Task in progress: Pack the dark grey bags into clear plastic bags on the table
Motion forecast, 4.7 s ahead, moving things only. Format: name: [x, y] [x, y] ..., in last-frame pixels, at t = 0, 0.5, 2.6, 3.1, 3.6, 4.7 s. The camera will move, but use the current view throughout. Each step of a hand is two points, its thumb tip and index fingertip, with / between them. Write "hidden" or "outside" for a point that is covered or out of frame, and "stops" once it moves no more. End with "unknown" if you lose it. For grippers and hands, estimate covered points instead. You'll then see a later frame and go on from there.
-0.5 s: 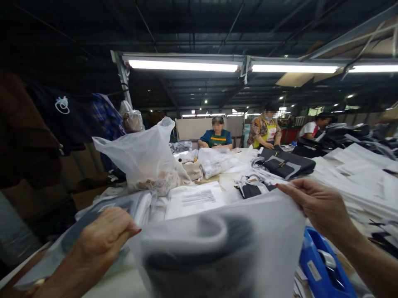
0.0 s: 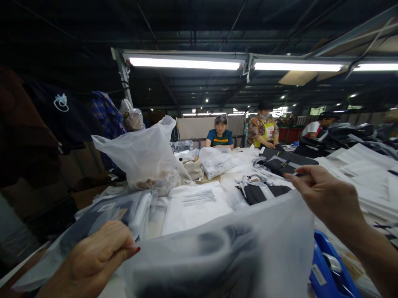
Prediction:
dark grey bag in clear plastic bag: [215, 261] [204, 260] [221, 260] [198, 225] [198, 262] [197, 252]
right hand: [286, 174]/[290, 176] [233, 219]/[239, 232] [249, 272]/[235, 273] [230, 255]/[212, 239] outside outside

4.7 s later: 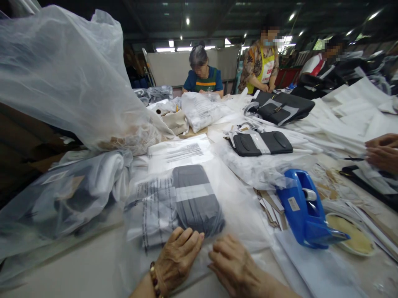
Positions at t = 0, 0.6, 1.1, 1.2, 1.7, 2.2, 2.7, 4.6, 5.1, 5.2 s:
left hand: [193, 250]/[204, 238] [189, 249]/[204, 241] [195, 247]/[202, 238] [195, 247]/[202, 239] [201, 269]/[201, 240] [187, 236]/[192, 243] [185, 227]/[188, 235] unknown
right hand: [219, 256]/[217, 256] [245, 204]/[245, 211] [216, 273]/[209, 254] [210, 282]/[201, 266] [205, 259]/[202, 260] [201, 227]/[205, 237] [199, 224]/[204, 231] [331, 214]/[326, 226] [341, 221]/[338, 227] [356, 233]/[350, 235]

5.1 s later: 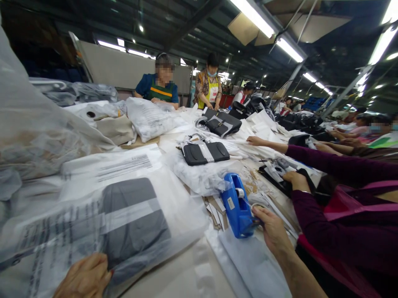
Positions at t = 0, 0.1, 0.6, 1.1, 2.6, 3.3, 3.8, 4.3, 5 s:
dark grey bag in clear plastic bag: hidden hidden [102, 237] [97, 239] [93, 244] [99, 240] [95, 242] [100, 241] [96, 238]
right hand: [254, 210]/[254, 216] [261, 217]/[260, 220] [252, 244]/[257, 253] [138, 269]/[144, 273] [145, 266]/[113, 265] [146, 267]/[114, 264] [145, 268]/[113, 265] [146, 268]/[118, 262] [145, 269]/[119, 263]

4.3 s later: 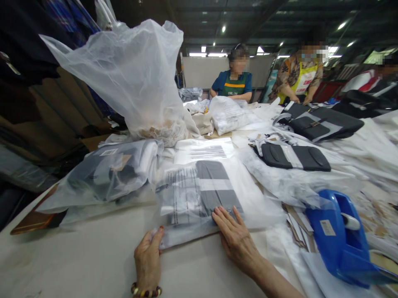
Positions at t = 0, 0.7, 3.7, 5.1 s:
left hand: [161, 229]/[162, 229] [199, 222]/[198, 227] unknown
right hand: [229, 232]/[212, 216] [229, 233]/[213, 216] [211, 216]/[209, 207] [217, 226]/[203, 210]

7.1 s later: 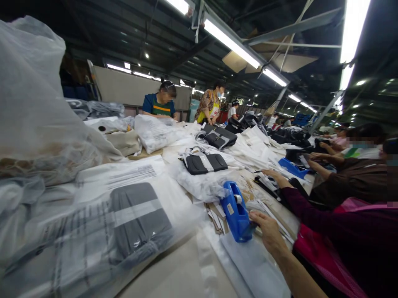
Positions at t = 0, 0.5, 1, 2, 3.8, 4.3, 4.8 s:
dark grey bag in clear plastic bag: hidden hidden [102, 250] [91, 251] [125, 252] [134, 262] [135, 256]
right hand: [252, 213]/[251, 220] [257, 237]/[260, 247] outside outside/[69, 284] [164, 221]/[174, 223] [166, 228]/[172, 218] [138, 235]/[147, 209]

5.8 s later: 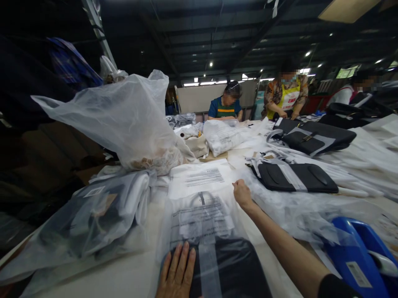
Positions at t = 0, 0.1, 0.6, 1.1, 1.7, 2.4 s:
dark grey bag in clear plastic bag: [208, 248] [209, 250] [205, 250] [205, 249] [207, 267] [212, 272]
left hand: [196, 285]/[193, 254] [199, 291]/[193, 255] [202, 291]/[195, 254] [204, 291]/[194, 252] [201, 290]/[195, 252] [200, 290]/[194, 251]
right hand: [228, 183]/[231, 180] [228, 185]/[228, 181] [202, 219]/[203, 201] [188, 217]/[195, 203] [200, 262]/[201, 230] outside

